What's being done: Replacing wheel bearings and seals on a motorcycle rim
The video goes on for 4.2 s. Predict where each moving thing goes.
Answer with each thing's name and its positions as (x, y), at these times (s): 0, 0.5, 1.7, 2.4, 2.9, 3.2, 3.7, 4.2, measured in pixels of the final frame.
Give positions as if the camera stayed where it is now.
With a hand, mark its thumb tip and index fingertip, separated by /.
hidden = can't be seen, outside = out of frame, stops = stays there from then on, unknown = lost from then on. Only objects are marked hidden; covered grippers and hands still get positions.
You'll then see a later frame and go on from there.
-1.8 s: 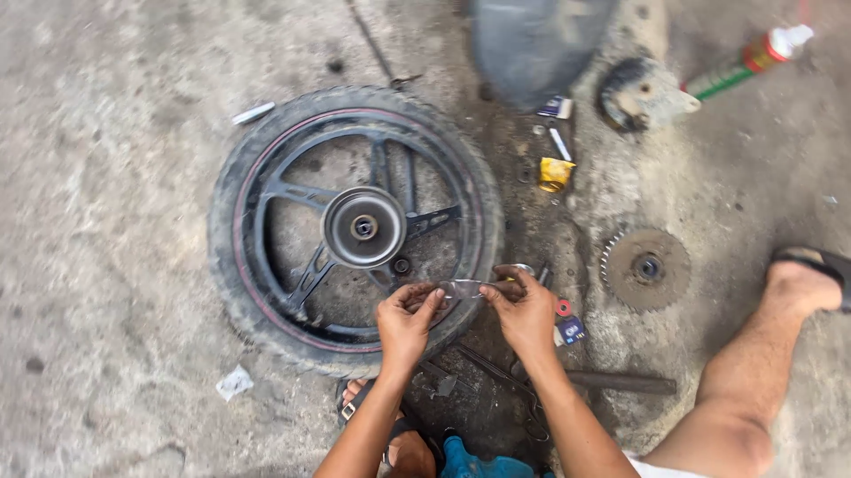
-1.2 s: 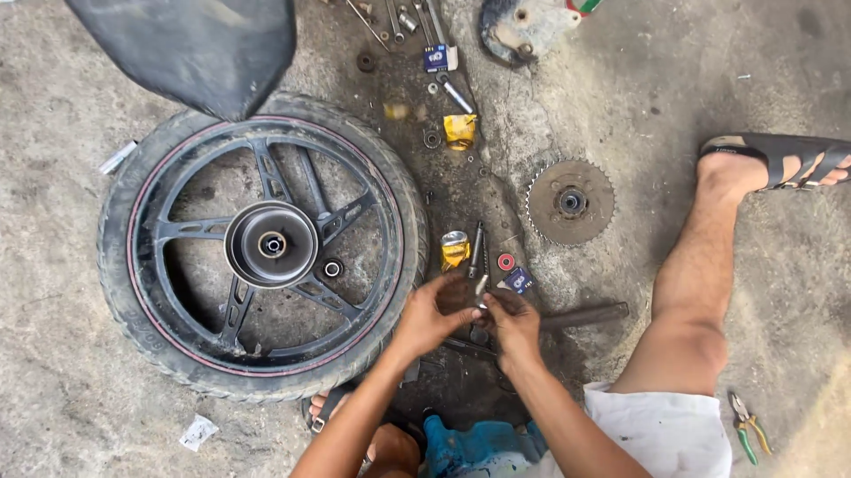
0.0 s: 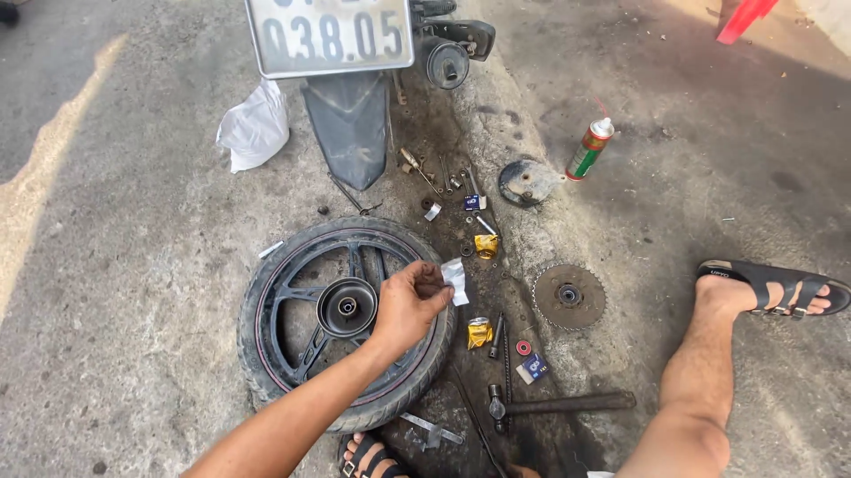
thin silver and yellow metal strip: (455, 280) (474, 287) (483, 296) (485, 300) (486, 313) (487, 323) (484, 327) (475, 325)
large black scissors: (481, 432) (496, 378) (497, 364) (499, 378) (498, 368) (500, 368) (497, 371) (534, 356)
left hand: (449, 297)/(447, 287) (469, 298)/(463, 290) (479, 309)/(473, 300) (483, 310)/(480, 306) (486, 325)/(483, 325) (485, 334)/(482, 335) (484, 340)/(480, 340) (461, 331)/(465, 324)
right hand: (811, 295)/(812, 283) (655, 348)/(631, 306) (487, 392)/(483, 377) (483, 403)/(485, 387) (484, 398)/(487, 385) (488, 394)/(488, 382) (483, 401)/(488, 388) (512, 392)/(529, 390)

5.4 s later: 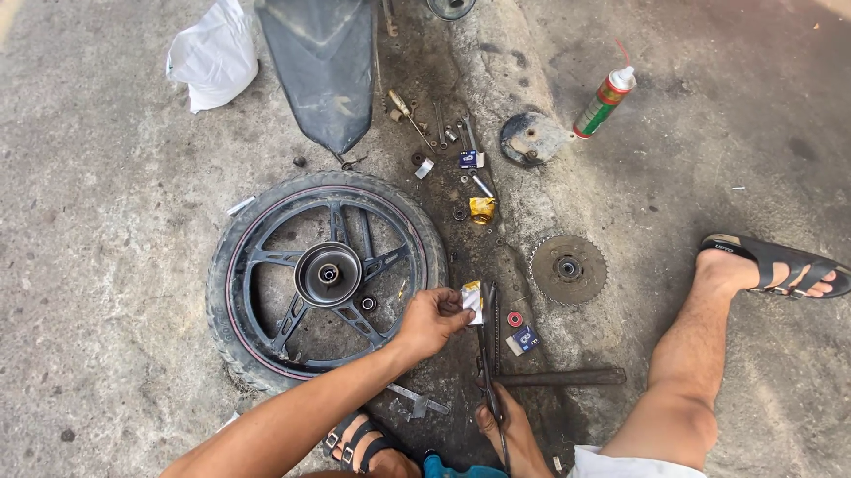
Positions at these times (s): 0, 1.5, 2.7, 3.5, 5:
thin silver and yellow metal strip: (472, 303) (469, 311) (475, 341) (473, 351) (467, 344)
left hand: (468, 317)/(464, 310) (472, 318)/(467, 320) (476, 337)/(471, 334) (474, 345)/(469, 343) (465, 339)/(459, 337)

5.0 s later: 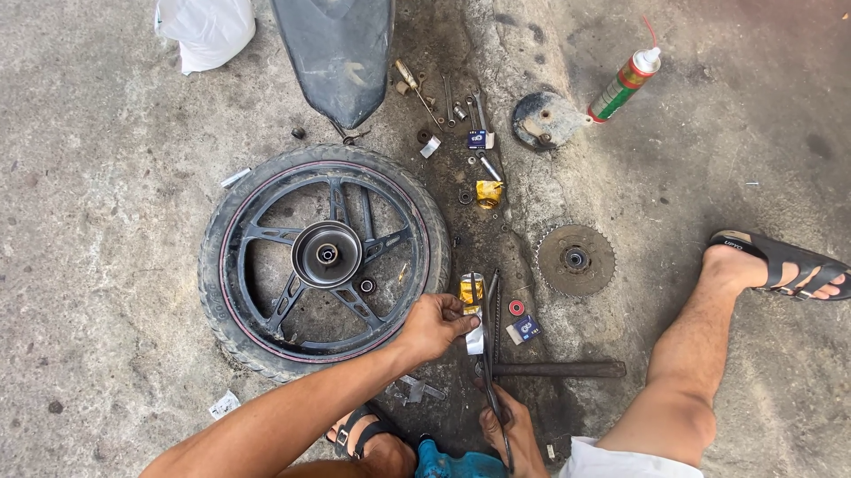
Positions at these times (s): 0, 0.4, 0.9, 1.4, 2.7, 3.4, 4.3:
thin silver and yellow metal strip: (473, 332) (474, 333) (476, 323) (432, 317) (326, 256) stops
large black scissors: (489, 372) (491, 373) (504, 375) (514, 371) (536, 383) stops
left hand: (473, 326)/(466, 324) (473, 328)/(467, 327) (463, 314)/(469, 308) (422, 321)/(427, 313) (321, 267)/(315, 258) (326, 262)/(321, 264) (329, 263)/(326, 264)
right hand: (482, 409)/(476, 384) (476, 412)/(476, 392) (491, 401)/(485, 402) (511, 411)/(523, 400) (343, 254)/(327, 241) (333, 260)/(331, 245) (337, 260)/(334, 248)

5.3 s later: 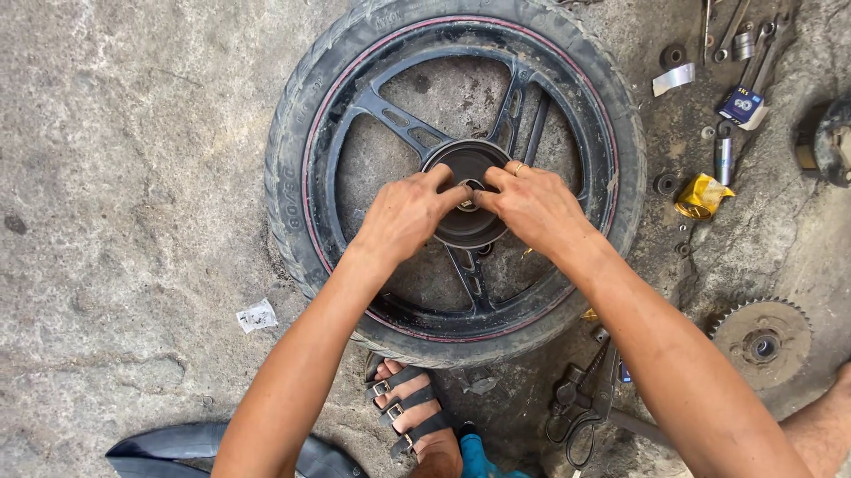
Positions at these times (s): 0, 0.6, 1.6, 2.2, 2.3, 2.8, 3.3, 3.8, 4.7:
red-sealed wheel bearing: hidden hidden hidden hidden hidden (652, 343) (480, 222) (475, 200) (474, 200)
right hand: (487, 199)/(488, 203) (487, 200)/(488, 206) (485, 198)/(489, 206) (606, 248)/(611, 240) (642, 300)/(648, 296) (638, 347)/(654, 336) (474, 236)/(486, 210) (474, 212)/(477, 193) (478, 211)/(473, 193)

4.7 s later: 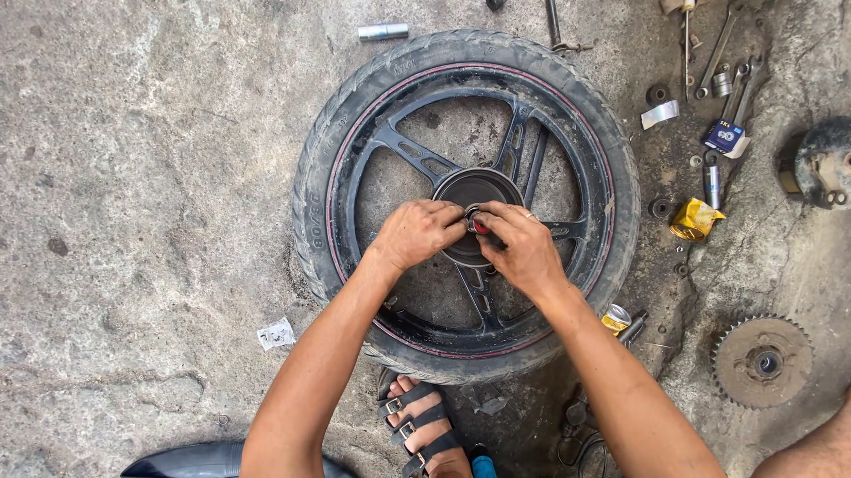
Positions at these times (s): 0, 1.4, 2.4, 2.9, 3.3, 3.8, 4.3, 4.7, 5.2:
red-sealed wheel bearing: (477, 224) (476, 217) (475, 215) (475, 210) (475, 214) (474, 207) (473, 217) stops
left hand: (463, 220)/(461, 223) (464, 225)/(467, 211) (467, 210)/(467, 206) (465, 208)/(463, 205) (470, 209)/(465, 210) (474, 212)/(459, 200) (463, 211)/(462, 208) stops
right hand: (481, 235)/(476, 218) (481, 229)/(479, 211) (484, 209)/(483, 200) (483, 220)/(484, 200) (481, 208)/(479, 199) (480, 215)/(480, 204) (482, 210)/(482, 204) (481, 218)/(482, 200) (479, 218)/(485, 201)

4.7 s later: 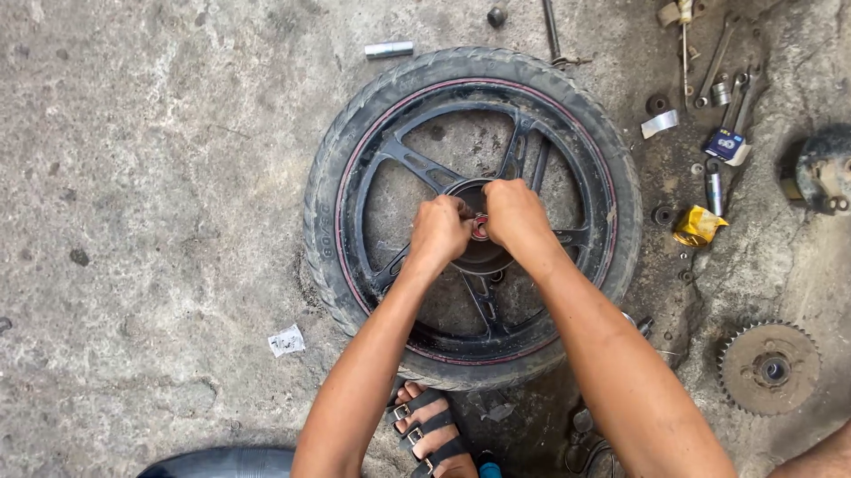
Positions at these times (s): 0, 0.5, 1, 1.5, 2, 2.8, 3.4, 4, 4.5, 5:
dark steel tubular driver: (644, 327) (644, 327) (644, 327) (644, 327) (644, 327) (631, 352) (545, 267) (483, 234) (490, 239) (574, 245)
left hand: (471, 221)/(471, 218) (470, 226)/(472, 221) (389, 169)/(388, 160) (331, 171)/(303, 154) (501, 283)/(481, 272) (491, 290)/(480, 289) (488, 288)/(480, 272) (501, 294)/(485, 261) (505, 289)/(490, 256) (499, 274)/(493, 259)
right hand: (488, 226)/(489, 208) (486, 226)/(492, 209) (485, 229)/(488, 210) (476, 223)/(481, 209) (619, 388)/(632, 388) (612, 349)/(616, 359) (564, 257)/(567, 247) (490, 234)/(507, 216) (490, 238)/(503, 222) (571, 235)/(581, 213)

